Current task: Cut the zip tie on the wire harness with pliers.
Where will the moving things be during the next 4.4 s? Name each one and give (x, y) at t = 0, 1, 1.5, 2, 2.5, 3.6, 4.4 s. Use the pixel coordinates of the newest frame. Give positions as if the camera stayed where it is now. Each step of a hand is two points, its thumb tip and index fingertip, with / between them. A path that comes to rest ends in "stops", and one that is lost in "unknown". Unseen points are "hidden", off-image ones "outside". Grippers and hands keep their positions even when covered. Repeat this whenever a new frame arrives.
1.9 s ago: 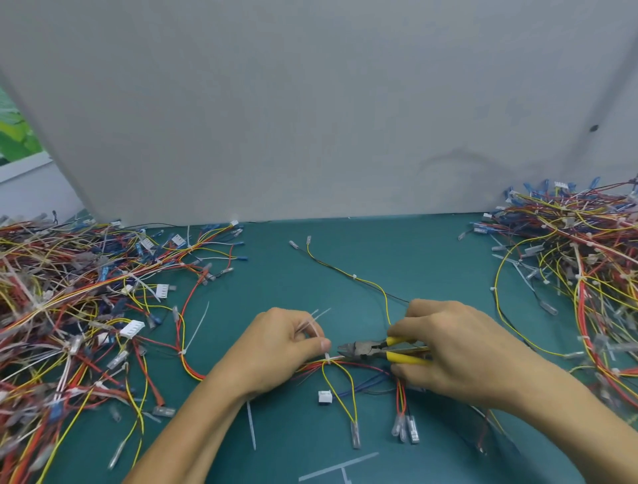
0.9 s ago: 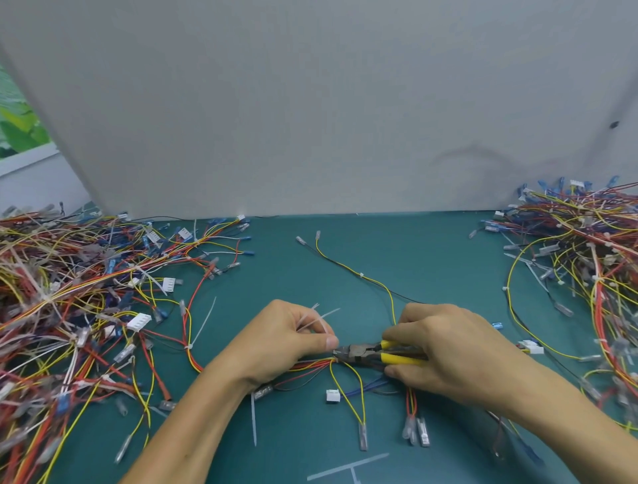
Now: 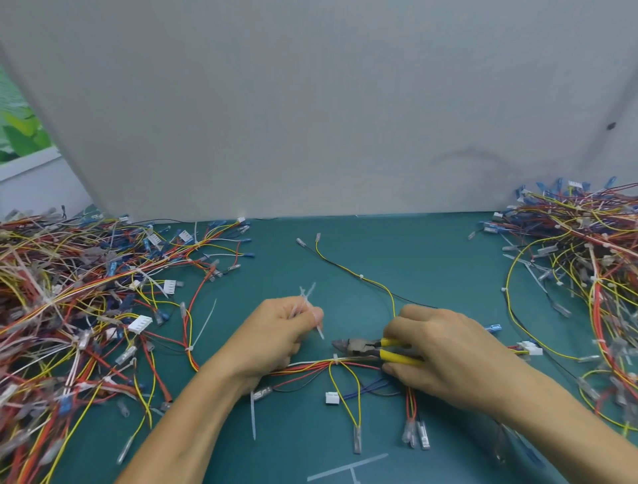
yellow-handled cutting pliers: (382, 349) (399, 339) (335, 360) (332, 361) (339, 355) (329, 364) (372, 359)
red, yellow and white wire harness: (335, 361) (369, 370) (363, 372) (362, 371) (363, 370) (365, 371) (400, 376)
bunch of white zip tie tails: (305, 302) (268, 334) (267, 326) (268, 325) (268, 324) (269, 322) (207, 268)
left hand: (318, 310)/(313, 330) (290, 375)/(286, 356) (287, 347)/(276, 358) (287, 347)/(278, 355) (287, 347)/(277, 356) (288, 346)/(278, 356) (222, 286)/(239, 284)
right hand: (377, 360)/(389, 341) (406, 356)/(402, 326) (332, 365)/(337, 341) (331, 369)/(332, 344) (335, 365)/(335, 337) (331, 364)/(338, 347) (389, 370)/(380, 348)

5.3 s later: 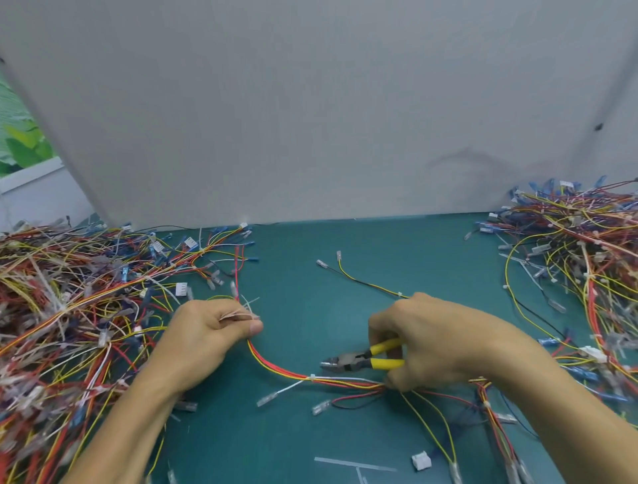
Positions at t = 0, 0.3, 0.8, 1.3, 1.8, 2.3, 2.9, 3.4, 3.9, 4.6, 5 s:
yellow-handled cutting pliers: (372, 357) (348, 357) (306, 347) (276, 358) (276, 358) (276, 356) (288, 355) (391, 338) (375, 385) (386, 353) (380, 358)
red, yellow and white wire harness: (394, 385) (390, 391) (390, 385) (391, 386) (392, 386) (391, 387) (389, 388) (395, 395) (388, 395) (387, 363) (383, 366)
bunch of white zip tie tails: (237, 312) (271, 337) (223, 307) (225, 308) (224, 306) (224, 305) (218, 302) (397, 458) (380, 469) outside outside
left hand: (257, 325)/(259, 329) (280, 337)/(277, 346) (254, 319)/(244, 328) (255, 319)/(241, 329) (254, 318)/(242, 328) (254, 319)/(243, 327) (247, 311)/(237, 321) (380, 424)/(372, 432) (380, 468)/(390, 481) (214, 333)/(218, 331) (234, 332)/(237, 335)
right hand: (384, 376)/(383, 353) (351, 376)/(359, 347) (302, 359)/(327, 347) (284, 366)/(305, 359) (276, 362)/(304, 356) (274, 360)/(304, 355) (292, 358)/(314, 352) (385, 344)/(386, 343) (362, 391)/(369, 383) (372, 358)/(385, 355) (363, 360)/(377, 356)

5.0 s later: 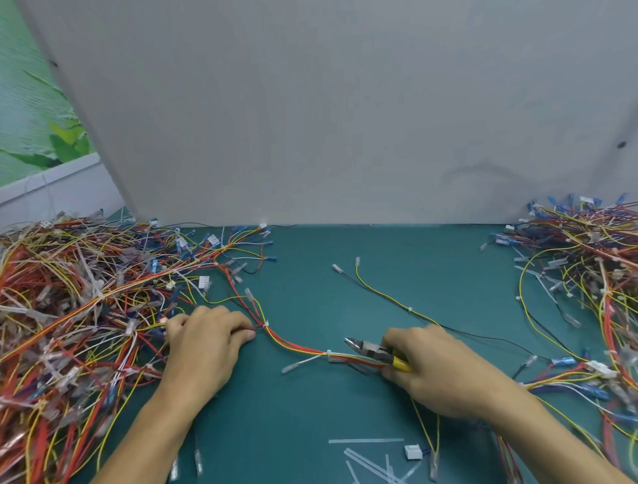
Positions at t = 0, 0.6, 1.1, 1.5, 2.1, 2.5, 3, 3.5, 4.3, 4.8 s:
yellow-handled cutting pliers: (393, 359) (402, 352) (399, 354) (395, 355) (427, 330) (454, 281) (501, 305) (505, 291) (439, 265) (418, 274)
red, yellow and white wire harness: (397, 366) (400, 360) (398, 361) (394, 362) (422, 338) (428, 277) (385, 376) (389, 330) (392, 352) (391, 354)
left hand: (252, 326)/(255, 329) (249, 334)/(255, 335) (210, 349)/(206, 319) (204, 318)/(211, 309) (181, 299)/(198, 299) (285, 294)/(298, 318) (291, 301)/(297, 300) (294, 236)/(298, 210) (337, 270)/(348, 257) (333, 267)/(342, 257)
right hand: (376, 361)/(389, 357) (385, 355)/(404, 356) (382, 357)/(401, 356) (378, 356)/(394, 355) (410, 333)/(426, 337) (417, 278)/(429, 285) (464, 309)/(489, 320) (488, 297)/(488, 298) (402, 267)/(404, 258) (379, 275)/(384, 271)

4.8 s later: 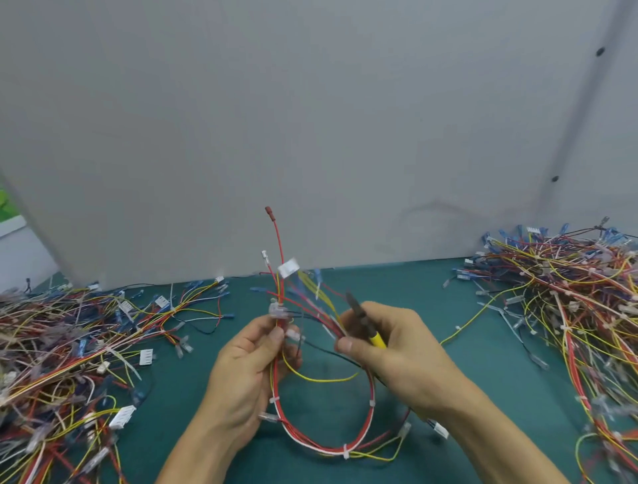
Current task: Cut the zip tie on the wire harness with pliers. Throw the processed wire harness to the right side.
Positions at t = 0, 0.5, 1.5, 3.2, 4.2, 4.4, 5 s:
yellow-handled cutting pliers: (375, 336) (427, 328) (413, 307) hidden (421, 293) (448, 336) (414, 355)
red, yellow and white wire harness: (346, 451) (360, 395) (350, 372) hidden (507, 325) (501, 323) (596, 291)
left hand: (285, 334)/(294, 320) (274, 327)/(276, 316) (375, 361)/(380, 353) unknown
right hand: (334, 341)/(338, 336) (387, 307)/(407, 302) (365, 299)/(370, 290) unknown

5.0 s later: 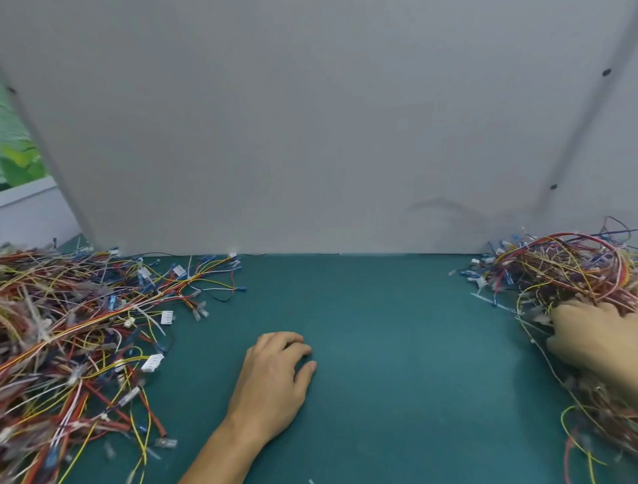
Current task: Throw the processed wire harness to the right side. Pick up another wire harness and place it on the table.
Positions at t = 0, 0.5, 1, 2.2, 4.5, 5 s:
yellow-handled cutting pliers: (411, 332) (379, 345) (360, 365) (366, 358) hidden (489, 299)
red, yellow and white wire harness: hidden hidden (44, 338) (71, 275) (349, 349) (319, 337)
left hand: (315, 356)/(315, 347) (315, 353)/(314, 342) (184, 291)/(188, 285) (139, 166)/(141, 179) (245, 337)/(253, 340) (217, 336)/(228, 335)
right hand: (552, 334)/(554, 330) (351, 351)/(371, 335) (345, 377)/(357, 363) (357, 359)/(366, 359) unknown

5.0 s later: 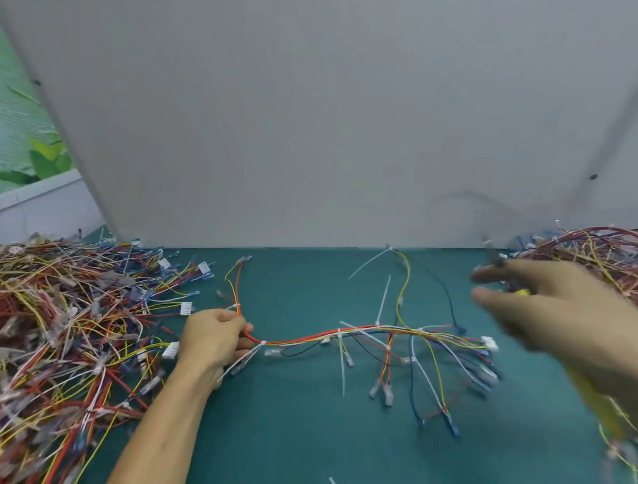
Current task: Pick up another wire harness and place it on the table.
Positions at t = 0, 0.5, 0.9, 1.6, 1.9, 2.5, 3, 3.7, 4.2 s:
yellow-handled cutting pliers: (528, 297) (431, 330) (469, 334) (424, 353) (474, 311) (483, 338) (495, 330) (485, 354) (497, 338)
red, yellow and white wire harness: (339, 331) (364, 326) (388, 332) (375, 427) (378, 419) (376, 411) (377, 412) (366, 425) (364, 425)
left hand: (236, 328)/(247, 327) (256, 293)/(255, 292) (271, 303)/(262, 325) (292, 317)/(283, 328) (296, 329)/(293, 322) (285, 326)/(277, 319) (260, 305)/(245, 293) (283, 319)/(276, 309) (277, 296)/(269, 286)
right hand: (467, 298)/(460, 282) (405, 334)/(427, 342) (439, 339)/(461, 342) (402, 368)/(420, 352) (430, 309)/(423, 293) (460, 358)/(476, 349) (466, 344)/(482, 340) (464, 381)/(470, 372) (478, 353)/(474, 347)

